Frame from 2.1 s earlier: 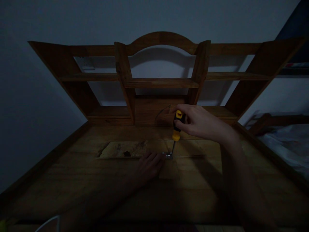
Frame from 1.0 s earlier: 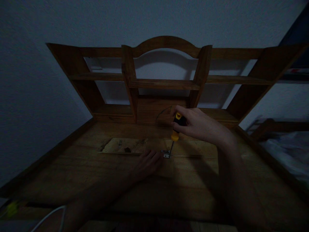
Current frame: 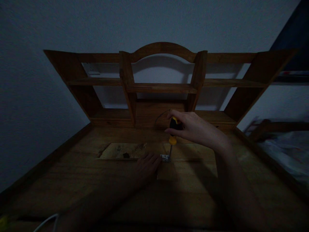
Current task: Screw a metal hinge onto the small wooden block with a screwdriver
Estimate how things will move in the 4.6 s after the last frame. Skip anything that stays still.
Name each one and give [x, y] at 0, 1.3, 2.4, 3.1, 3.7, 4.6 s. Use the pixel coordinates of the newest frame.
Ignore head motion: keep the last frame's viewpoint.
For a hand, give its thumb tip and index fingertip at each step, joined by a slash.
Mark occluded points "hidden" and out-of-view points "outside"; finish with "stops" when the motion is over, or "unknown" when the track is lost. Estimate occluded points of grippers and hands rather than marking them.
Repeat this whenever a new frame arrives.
right hand: [168, 131]/[169, 123] [165, 129]/[170, 123] [168, 122]/[167, 119] [164, 121]/[166, 121] [165, 120]/[168, 117] [166, 117]/[164, 118]

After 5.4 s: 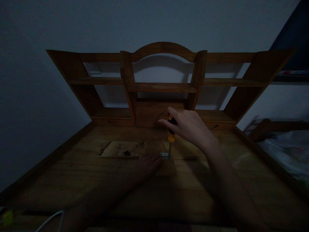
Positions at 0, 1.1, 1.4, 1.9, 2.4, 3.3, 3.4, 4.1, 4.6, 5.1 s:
right hand: [164, 121]/[169, 118] [170, 128]/[166, 126] [162, 124]/[168, 125] [168, 129]/[164, 126] [166, 124]/[163, 123] [167, 126]/[161, 116] [164, 126]/[162, 118] [167, 126]/[165, 119] [168, 129]/[161, 119] [166, 125]/[170, 123]

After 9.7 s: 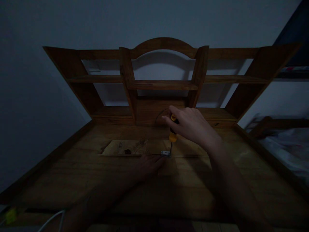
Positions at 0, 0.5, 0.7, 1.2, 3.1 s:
right hand: [167, 118]/[171, 118] [166, 121]/[170, 117] [167, 123]/[166, 118] [167, 122]/[164, 118] [167, 117]/[175, 115]

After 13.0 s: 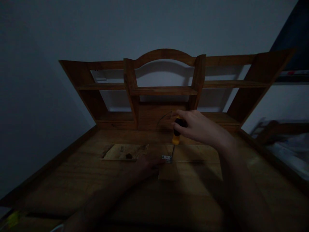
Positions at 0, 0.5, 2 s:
right hand: [173, 124]/[173, 122] [171, 124]/[171, 120] [175, 130]/[173, 127]

